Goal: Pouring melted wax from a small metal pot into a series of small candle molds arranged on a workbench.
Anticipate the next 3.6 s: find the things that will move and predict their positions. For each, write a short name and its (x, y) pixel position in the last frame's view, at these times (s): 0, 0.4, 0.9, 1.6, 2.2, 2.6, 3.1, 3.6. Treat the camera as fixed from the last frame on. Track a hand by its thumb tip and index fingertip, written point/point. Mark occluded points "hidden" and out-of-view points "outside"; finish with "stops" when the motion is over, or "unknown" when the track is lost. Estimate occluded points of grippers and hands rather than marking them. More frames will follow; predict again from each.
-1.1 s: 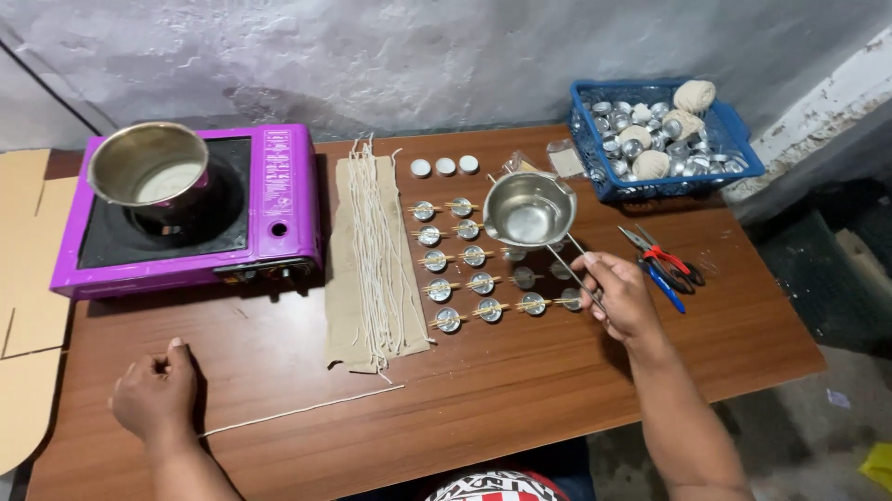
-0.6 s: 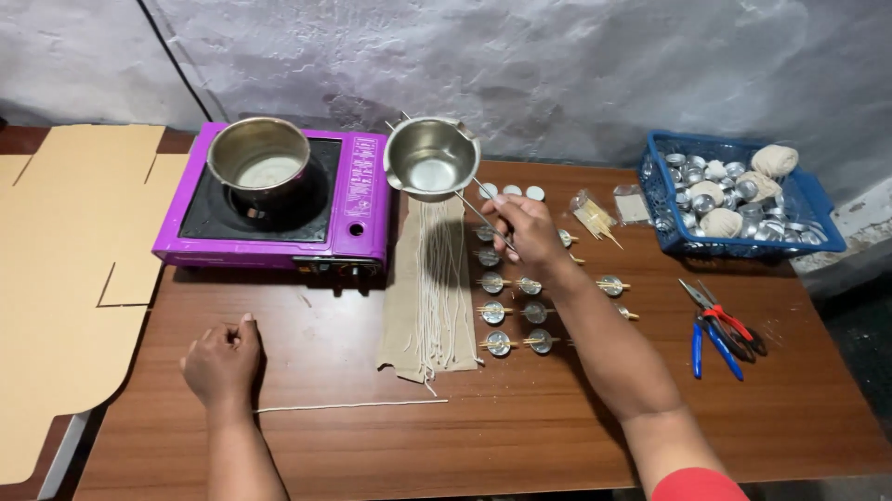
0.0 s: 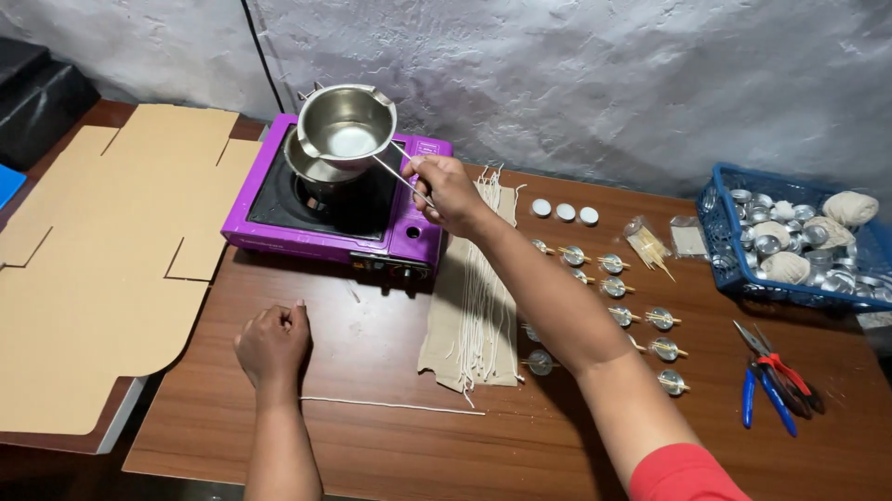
left hand: (299, 307)/(290, 326) (300, 298)/(295, 316) (307, 293)/(301, 312) (354, 286)/(344, 285) (472, 325)/(461, 303) (442, 288)/(437, 276) (445, 294)/(443, 284) (453, 294)/(452, 289)
right hand: (417, 161)/(405, 170) (397, 161)/(387, 169) (407, 162)/(392, 173) (610, 246)/(602, 216) (762, 312)/(767, 284) (720, 323)/(720, 301) (712, 316)/(713, 295) (778, 300)/(796, 280)

